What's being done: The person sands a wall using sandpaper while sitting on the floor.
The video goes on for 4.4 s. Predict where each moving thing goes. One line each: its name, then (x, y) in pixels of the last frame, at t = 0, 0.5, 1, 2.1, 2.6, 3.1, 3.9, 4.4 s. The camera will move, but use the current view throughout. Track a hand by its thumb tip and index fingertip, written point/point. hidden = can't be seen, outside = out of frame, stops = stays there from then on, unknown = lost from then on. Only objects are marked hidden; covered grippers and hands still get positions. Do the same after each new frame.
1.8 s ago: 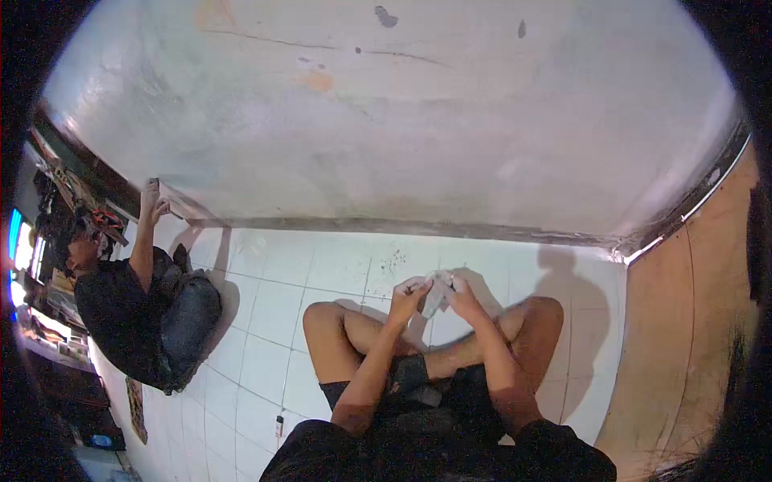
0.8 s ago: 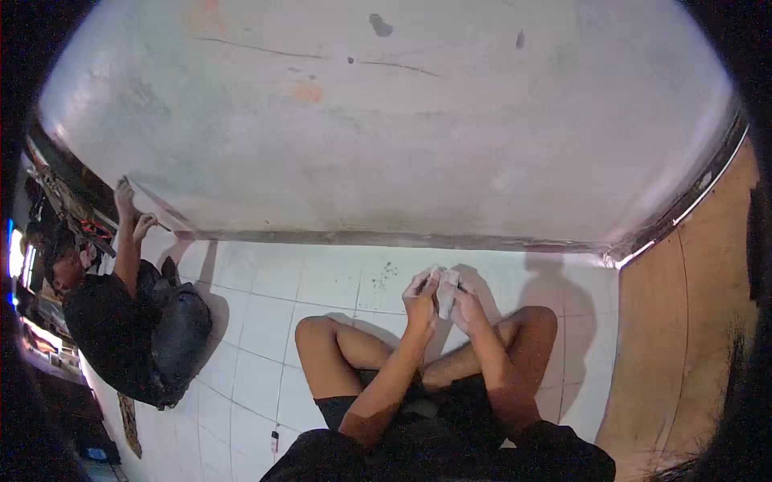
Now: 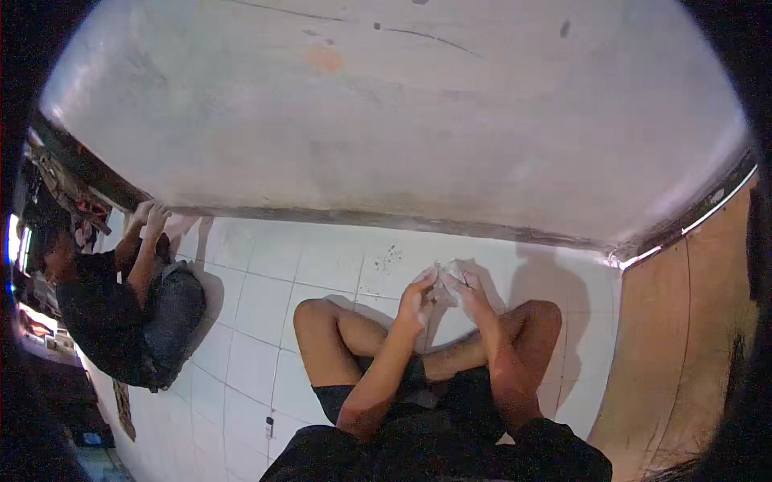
folded gray sandpaper: (449, 280) (447, 251) (361, 72) (364, 80) (371, 88) (346, 68) (310, 70) (360, 91)
cigarette: (428, 290) (390, 297) (395, 279) (397, 272) (402, 279) (397, 281) (406, 278) (401, 283)
left hand: (431, 277)/(438, 271) (390, 285)/(400, 284) (396, 271)/(401, 270) (405, 272)/(412, 270) (409, 276)/(415, 275) (406, 280)/(411, 280) (414, 278)/(419, 279) (410, 283)/(412, 281)
right hand: (448, 278)/(443, 273) (437, 253)/(445, 243) (377, 89)/(362, 68) (371, 108)/(358, 74) (376, 107)/(364, 79) (354, 94)/(358, 67) (325, 88)/(307, 64) (371, 110)/(351, 84)

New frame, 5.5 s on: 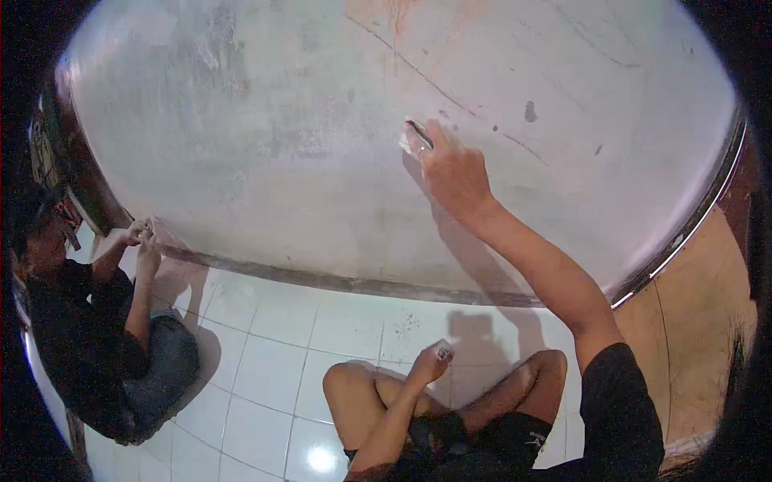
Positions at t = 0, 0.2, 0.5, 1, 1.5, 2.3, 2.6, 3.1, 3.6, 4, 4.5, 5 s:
folded gray sandpaper: (415, 136) (444, 153) (435, 146) (428, 140) (440, 154) (439, 153) (444, 159) (432, 143) (444, 168) (433, 151) (480, 329) (468, 360)
cigarette: (443, 353) (435, 353) (440, 354) (437, 355) (439, 359) (440, 360) (438, 360) (442, 363) (443, 365) (441, 366) (414, 337) (477, 276)
left hand: (452, 353)/(448, 351) (449, 353)/(444, 346) (451, 352)/(446, 348) (447, 353)/(442, 349) (449, 359)/(442, 355) (450, 361)/(447, 356) (447, 362)/(442, 356) (450, 366)/(445, 358) (450, 370)/(445, 364) (449, 369)/(445, 362) (421, 332)/(421, 330) (399, 341)/(448, 273)
right hand: (422, 156)/(423, 137) (458, 181)/(442, 145) (441, 163)/(437, 144) (442, 161)/(431, 140) (449, 167)/(434, 144) (452, 177)/(434, 143) (458, 181)/(440, 151) (448, 169)/(429, 136) (446, 183)/(444, 163) (442, 170)/(424, 139) (477, 336)/(478, 325) (462, 366)/(461, 357)

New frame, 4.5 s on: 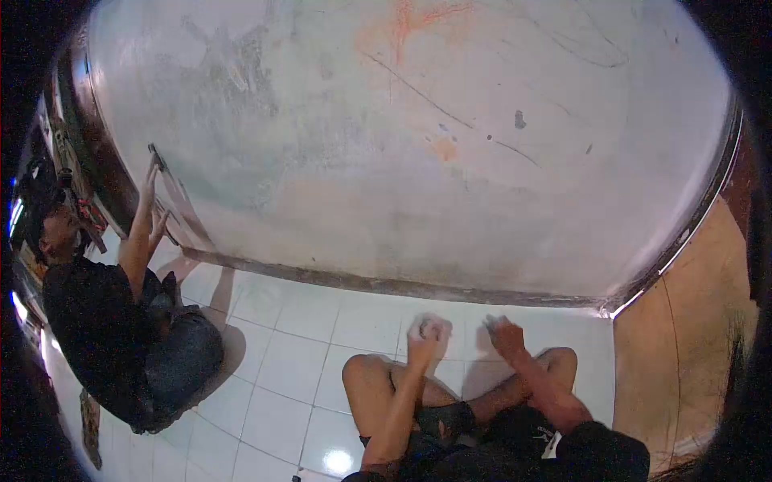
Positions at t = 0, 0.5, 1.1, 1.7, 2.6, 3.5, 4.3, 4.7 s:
folded gray sandpaper: (492, 324) (481, 355) (474, 355) (475, 355) (476, 356) (477, 350) (476, 361) (417, 207)
cigarette: (428, 328) (462, 252) hidden hidden (529, 300) (469, 351) (483, 350) (492, 340)
left hand: (435, 323)/(435, 321) (401, 297)/(438, 248) (588, 467)/(667, 429) (659, 449)/(718, 376) (539, 314)/(526, 301) (476, 352)/(470, 347) (477, 361)/(468, 346) (439, 207)/(410, 186)
right hand: (489, 330)/(490, 320) (476, 360)/(475, 352) (469, 362)/(473, 352) (469, 362)/(471, 350) (474, 362)/(470, 353) (476, 353)/(475, 344) (478, 349)/(482, 336) (484, 339)/(487, 330)

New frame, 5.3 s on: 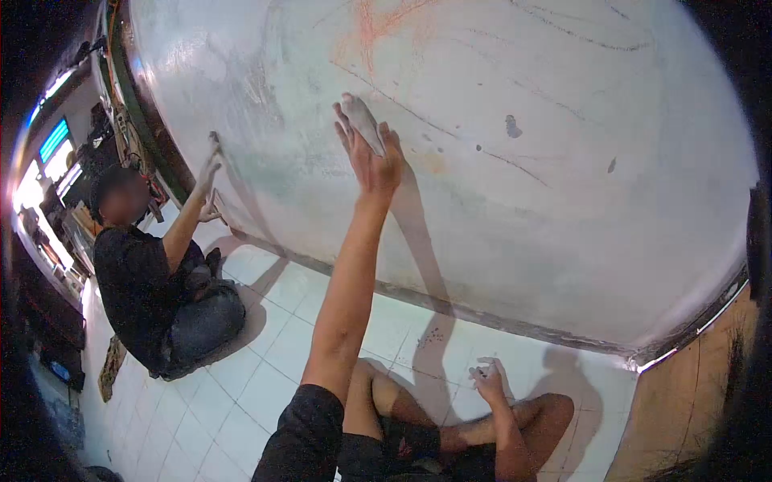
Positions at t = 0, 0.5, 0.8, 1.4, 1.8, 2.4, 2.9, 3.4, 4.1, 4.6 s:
folded gray sandpaper: (363, 125) (368, 143) (368, 151) (364, 138) (369, 164) (370, 151) (364, 139) (356, 118) (378, 163) (369, 151)
left hand: (388, 124)/(353, 100) (388, 145)/(365, 119) (386, 154)/(365, 127) (381, 144)/(362, 115) (383, 167)/(368, 140) (385, 153)/(370, 124) (383, 144)/(363, 117) (377, 126)/(354, 100) (395, 164)/(375, 133) (387, 154)/(371, 129)
right hand: (472, 371)/(480, 363) (469, 375)/(478, 366) (471, 374)/(477, 365) (471, 377)/(474, 370) (470, 378)/(473, 371) (468, 378)/(469, 373) stops

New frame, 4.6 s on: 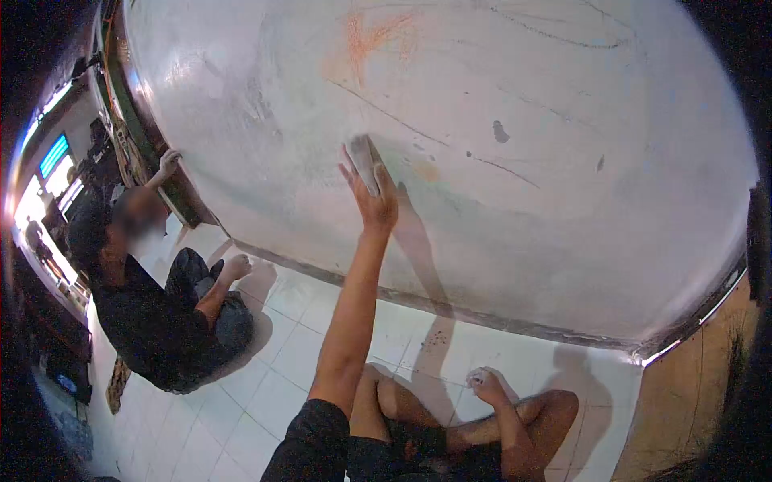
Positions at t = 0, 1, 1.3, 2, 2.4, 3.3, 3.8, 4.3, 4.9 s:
folded gray sandpaper: (363, 163) (357, 145) (349, 123) (349, 125) (348, 128) (366, 171) (362, 160) (366, 171) (358, 167)
left hand: (380, 164)/(364, 140) (373, 147)/(357, 122) (364, 124)/(347, 100) (370, 124)/(346, 102) (367, 133)/(348, 108) (383, 173)/(365, 146) (379, 164)/(364, 137) (378, 173)/(367, 151) (368, 166)/(360, 145)

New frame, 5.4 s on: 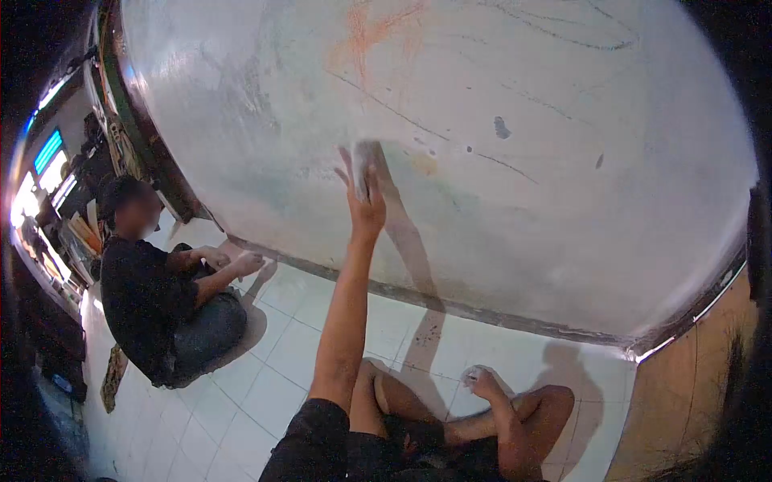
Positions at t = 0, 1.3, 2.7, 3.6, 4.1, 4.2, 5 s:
folded gray sandpaper: (363, 167) (455, 352) (460, 357) (417, 191) (403, 185) (431, 194) (419, 183)
cigarette: (472, 380) (485, 366) (479, 366) (471, 374) stops
left hand: (374, 170)/(366, 148) (448, 349)/(454, 343) (461, 360)/(456, 348) (428, 215)/(441, 181) (422, 204)/(432, 179) (433, 210)/(449, 187) (431, 209)/(447, 186)
right hand: (466, 378)/(467, 376) (477, 365)/(474, 361) (468, 365)/(465, 362) (462, 374)/(463, 372) stops

